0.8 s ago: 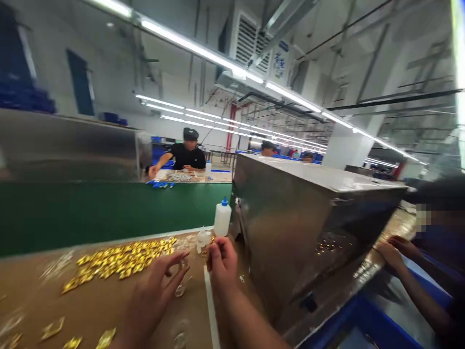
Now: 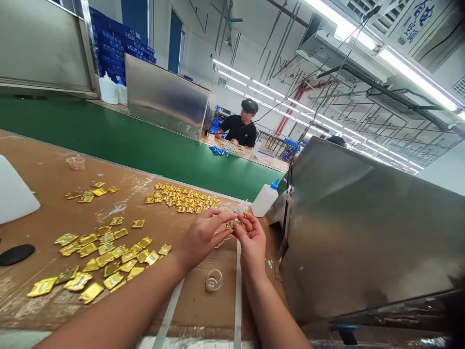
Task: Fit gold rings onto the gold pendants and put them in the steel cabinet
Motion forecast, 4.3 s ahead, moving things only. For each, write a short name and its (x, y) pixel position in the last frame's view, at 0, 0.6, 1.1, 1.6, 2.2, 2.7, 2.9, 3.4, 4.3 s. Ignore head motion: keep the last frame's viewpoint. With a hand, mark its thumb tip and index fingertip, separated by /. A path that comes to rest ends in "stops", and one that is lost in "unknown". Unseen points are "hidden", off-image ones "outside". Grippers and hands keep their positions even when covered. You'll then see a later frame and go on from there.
square gold pendant: (229, 226) (231, 224) (222, 210) (222, 210) (224, 213) (225, 216) (225, 216) (226, 217) (229, 217)
small gold ring: hidden (247, 214) (252, 210) (254, 207) (258, 214) (255, 211) (255, 214) (254, 210) (254, 225)
left hand: (230, 229)/(237, 216) (234, 230)/(236, 216) (224, 216)/(219, 205) (224, 214)/(219, 205) (226, 217)/(222, 207) (228, 221)/(224, 210) (228, 221)/(225, 211) (228, 220)/(226, 212) (229, 219)/(231, 212)
right hand: (236, 224)/(244, 216) (237, 225)/(247, 215) (246, 224)/(251, 210) (252, 228)/(252, 208) (259, 219)/(254, 212) (254, 233)/(257, 212) (260, 226)/(255, 213) (268, 222)/(255, 209) (263, 222)/(254, 229)

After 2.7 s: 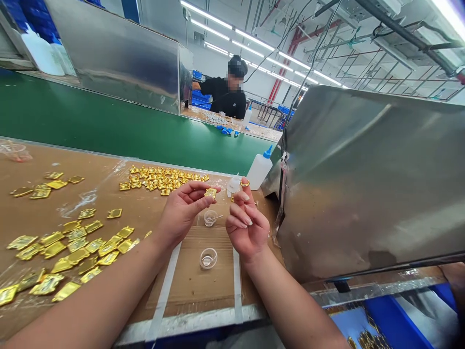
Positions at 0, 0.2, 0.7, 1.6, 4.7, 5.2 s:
small gold ring: (245, 183) (245, 187) (244, 182) (245, 199) hidden hidden
right hand: (246, 208)/(248, 184) (251, 199)/(246, 186) (260, 194)/(246, 181) (255, 194)/(245, 203) unknown

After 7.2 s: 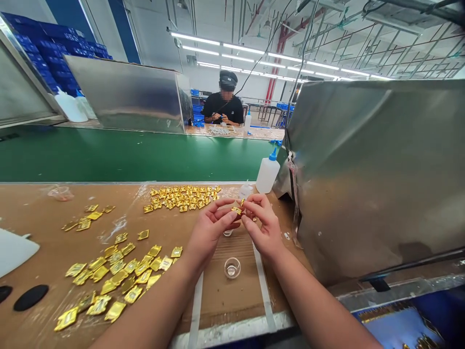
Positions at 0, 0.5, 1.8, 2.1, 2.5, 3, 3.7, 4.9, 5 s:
square gold pendant: (236, 210) (235, 211) (233, 215) (233, 214) (233, 214) (222, 206) (231, 212) (209, 214) (209, 214)
small gold ring: (241, 203) (238, 207) (237, 210) (236, 209) (236, 209) (223, 202) (232, 209) (209, 212) (209, 212)
left hand: (236, 213)/(233, 202) (237, 214)/(234, 200) (237, 214)/(227, 204) (237, 213)/(227, 206) (237, 214)/(226, 205) (223, 204)/(220, 199) (233, 223)/(233, 206) (188, 252)/(179, 252) (194, 247)/(188, 246)
right hand: (244, 217)/(237, 204) (240, 221)/(234, 211) (243, 215)/(237, 216) (241, 215)/(238, 213) (241, 215)/(238, 216) (244, 211)/(245, 203) (252, 206)/(249, 199) (234, 222)/(239, 234) (234, 223)/(238, 233)

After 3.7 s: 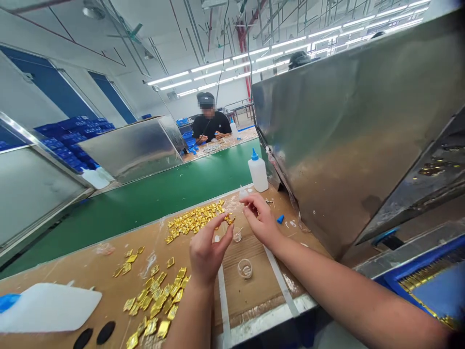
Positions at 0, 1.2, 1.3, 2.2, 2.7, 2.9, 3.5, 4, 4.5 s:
square gold pendant: (229, 220) (215, 227) (215, 227) hidden hidden hidden hidden hidden hidden
small gold ring: (228, 217) (215, 225) (215, 225) hidden hidden hidden hidden hidden hidden
square gold pendant: hidden hidden hidden (214, 230) (215, 229) (218, 229) (226, 234) (226, 234) (222, 233)
thin glue applicator stick: hidden hidden hidden (237, 222) (236, 232) (237, 232) (232, 226) (231, 228) (235, 234)
left hand: (231, 229)/(225, 215) (207, 265)/(200, 267) (210, 259)/(206, 260) (223, 228)/(221, 225) (221, 227)/(221, 219) (226, 230)/(223, 219) (234, 237)/(230, 229) (234, 236)/(229, 229) (230, 235)/(224, 230)
right hand: (245, 208)/(240, 204) (238, 227)/(247, 236) (239, 228)/(246, 236) (245, 215)/(255, 220) (239, 229)/(246, 235) (239, 227)/(249, 230) (237, 221)/(249, 228) (237, 224)/(248, 229) (238, 229)/(246, 234)

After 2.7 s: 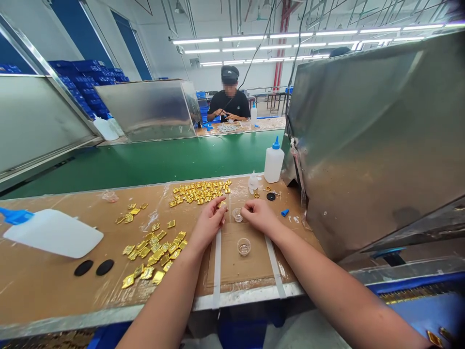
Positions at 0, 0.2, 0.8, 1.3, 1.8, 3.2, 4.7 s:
square gold pendant: (222, 205) (225, 205) (231, 212) (231, 212) (228, 210) (230, 211) hidden
left hand: (229, 205)/(228, 197) (233, 208)/(230, 198) (239, 216)/(235, 208) stops
right hand: (243, 211)/(249, 218) (245, 209)/(253, 214) (246, 203)/(256, 212) (246, 205)/(255, 213) (243, 211)/(250, 217) (243, 204)/(254, 212) (277, 306)/(290, 292)

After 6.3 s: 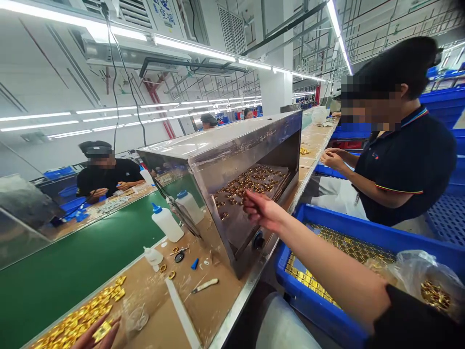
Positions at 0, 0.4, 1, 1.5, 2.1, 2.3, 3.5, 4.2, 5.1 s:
square gold pendant: hidden (104, 330) (103, 333) (109, 328) (110, 325) (110, 325) (108, 327) (111, 325) (114, 328)
small gold ring: (243, 194) (224, 277) (131, 316) (100, 318) (92, 323) (93, 321) (135, 296) (141, 286) (126, 294)
right hand: (242, 192)/(248, 204) (227, 273)/(229, 282) (137, 310)/(136, 313) (138, 298)/(91, 326) (130, 304)/(79, 334) (128, 307)/(83, 334) (126, 304)/(145, 284) (138, 280)/(148, 280) (126, 299)/(131, 296)

